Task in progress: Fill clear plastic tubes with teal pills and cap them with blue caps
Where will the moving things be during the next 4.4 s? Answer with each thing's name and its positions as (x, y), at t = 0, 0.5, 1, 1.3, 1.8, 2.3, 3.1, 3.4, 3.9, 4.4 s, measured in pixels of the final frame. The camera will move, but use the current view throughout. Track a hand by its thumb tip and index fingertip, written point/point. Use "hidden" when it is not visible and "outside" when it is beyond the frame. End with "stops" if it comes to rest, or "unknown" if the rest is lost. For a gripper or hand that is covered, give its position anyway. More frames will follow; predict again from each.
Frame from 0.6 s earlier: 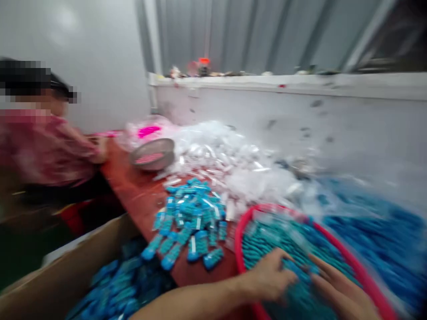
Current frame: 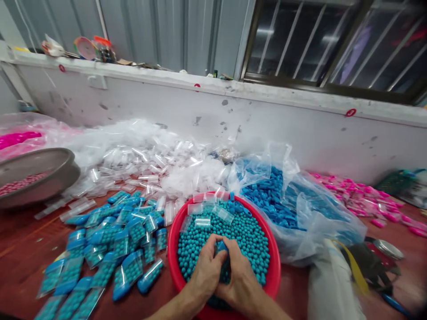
clear plastic tube: (223, 264) (157, 243) hidden hidden hidden hidden hidden hidden hidden hidden
blue cap: (222, 247) (163, 234) hidden hidden hidden hidden hidden hidden hidden hidden
clear plastic tube: hidden hidden (199, 219) (205, 229) (218, 250) (220, 245) (214, 242) (215, 244) (219, 248) (223, 251)
blue cap: hidden hidden (239, 206) (241, 211) (245, 228) (237, 227) (236, 232) (232, 238) (225, 236) (228, 243)
left hand: (227, 251)/(229, 245) (164, 237)/(167, 225) (205, 225)/(214, 218) (211, 254)/(215, 250) (235, 245)/(232, 244) (226, 240)/(225, 237) (219, 231)/(218, 238) (219, 236)/(219, 239) (224, 245)/(222, 240) (225, 250)/(227, 234)
right hand: (215, 279)/(219, 240) (222, 258)/(219, 237) (246, 214)/(241, 207) (246, 223)/(245, 220) (243, 233)/(242, 232) (241, 233)/(237, 236) (240, 232)/(232, 225) (239, 246)/(229, 245) (228, 236)/(226, 241) (228, 245)/(239, 255)

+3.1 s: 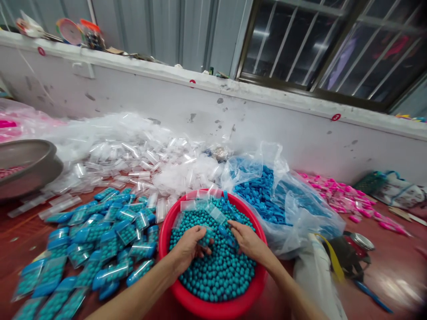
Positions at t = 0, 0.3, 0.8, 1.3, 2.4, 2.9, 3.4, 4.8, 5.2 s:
clear plastic tube: (206, 238) (206, 240) (210, 243) (214, 246) (203, 246) (208, 246) (205, 250) hidden hidden
blue cap: (227, 228) (223, 234) (217, 232) (219, 238) (207, 234) (210, 234) (205, 235) hidden hidden
clear plastic tube: hidden hidden hidden hidden hidden hidden hidden (210, 245) (205, 259)
clear plastic tube: hidden hidden hidden hidden hidden hidden hidden (215, 240) (224, 228)
left hand: (210, 227)/(209, 234) (210, 231)/(211, 235) (215, 240)/(213, 236) (216, 246)/(218, 230) (209, 235)/(210, 228) (212, 238)/(213, 224) (211, 238)/(214, 230) (214, 241)/(212, 248) (212, 248)/(207, 255)
right hand: (231, 228)/(223, 222) (229, 241)/(219, 241) (220, 232)/(217, 237) (219, 240)/(229, 249) (214, 242)/(207, 240) (216, 235)/(216, 217) (197, 260)/(206, 226) (212, 229)/(209, 236) (222, 217)/(218, 220)

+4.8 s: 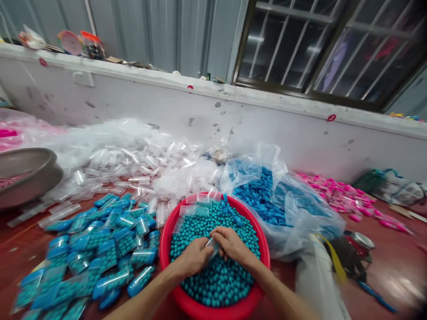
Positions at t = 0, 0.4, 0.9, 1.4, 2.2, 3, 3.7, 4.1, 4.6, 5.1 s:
clear plastic tube: (211, 249) (207, 263) hidden hidden (205, 249) (212, 246) (209, 245) (212, 246) (212, 251) (214, 251)
clear plastic tube: (214, 244) (224, 231) (197, 226) stops
left hand: (215, 244)/(213, 252) (212, 252)/(208, 260) (223, 245)/(221, 243) unknown
right hand: (213, 233)/(210, 239) (223, 220)/(219, 223) (238, 226)/(231, 216) (234, 233)/(226, 230) (216, 239)/(211, 240) (223, 237)/(223, 245) (221, 241)/(219, 252) (223, 244)/(218, 249) (226, 233)/(221, 216) (206, 268)/(211, 228)

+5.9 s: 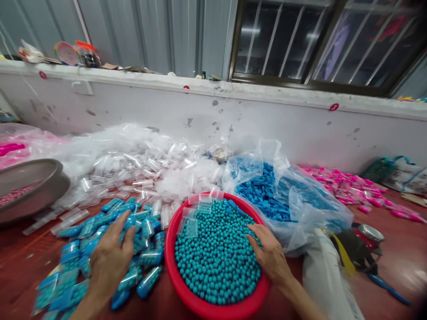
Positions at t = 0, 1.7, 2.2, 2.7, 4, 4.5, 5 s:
bunch of filled capped tubes: (103, 253) (97, 265) (93, 267) (84, 253) hidden hidden (95, 251)
handful of blue caps: hidden hidden hidden hidden (263, 203) (257, 200) (255, 196)
left hand: (140, 231)/(139, 217) (133, 292)/(141, 268) (143, 272)/(155, 252) (132, 249)/(138, 237) (251, 203)/(254, 201) (262, 191)/(260, 188) (252, 183)/(253, 187)

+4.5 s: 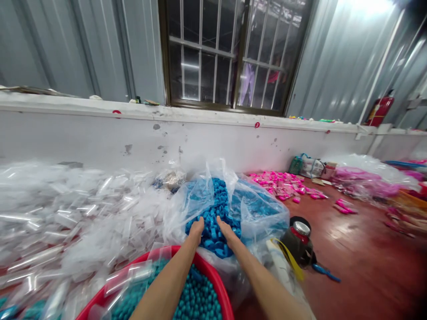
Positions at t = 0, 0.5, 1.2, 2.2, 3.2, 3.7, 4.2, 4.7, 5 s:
handful of blue caps: (211, 229) (207, 227) (171, 257) (181, 277) stops
blue cap: hidden hidden hidden outside outside (182, 308) outside outside outside
left hand: (214, 217)/(213, 213) (201, 212)/(204, 215) (167, 265)/(173, 245) outside outside outside outside outside outside

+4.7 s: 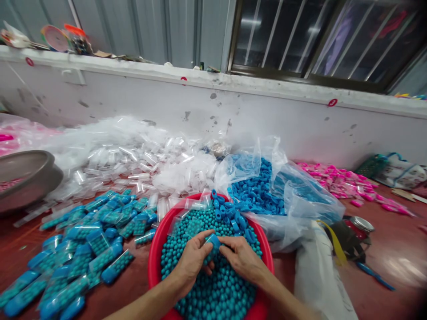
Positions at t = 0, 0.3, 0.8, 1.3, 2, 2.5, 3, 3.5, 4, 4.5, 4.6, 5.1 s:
clear plastic tube: (209, 252) (209, 251) (209, 245) (215, 256) (215, 259) (178, 253) (160, 257) (141, 261) stops
blue cap: (213, 241) (213, 239) (212, 233) (215, 240) (213, 242) (183, 238) (164, 244) (145, 249) stops
blue cap: hidden hidden hidden hidden hidden (206, 253) (202, 254) (218, 241) (217, 236) (216, 231) stops
left hand: (216, 242)/(214, 232) (214, 240)/(213, 232) (213, 239)/(212, 222) (220, 242)/(221, 236) (219, 245)/(220, 246) (187, 238)/(188, 231) (162, 225)/(165, 217) (203, 248)/(202, 240) (216, 248)/(209, 245) (214, 241)/(211, 241) (214, 241)/(211, 240) (214, 237)/(212, 234)
right hand: (222, 246)/(215, 256) (220, 248)/(213, 243) (206, 269)/(211, 229) (208, 266)/(214, 232) (206, 283)/(209, 237) (211, 266)/(214, 225) (212, 252)/(205, 244) (225, 244)/(218, 240) (223, 245)/(215, 237) (223, 234)/(215, 230) (221, 234)/(213, 232) (221, 236)/(215, 226)

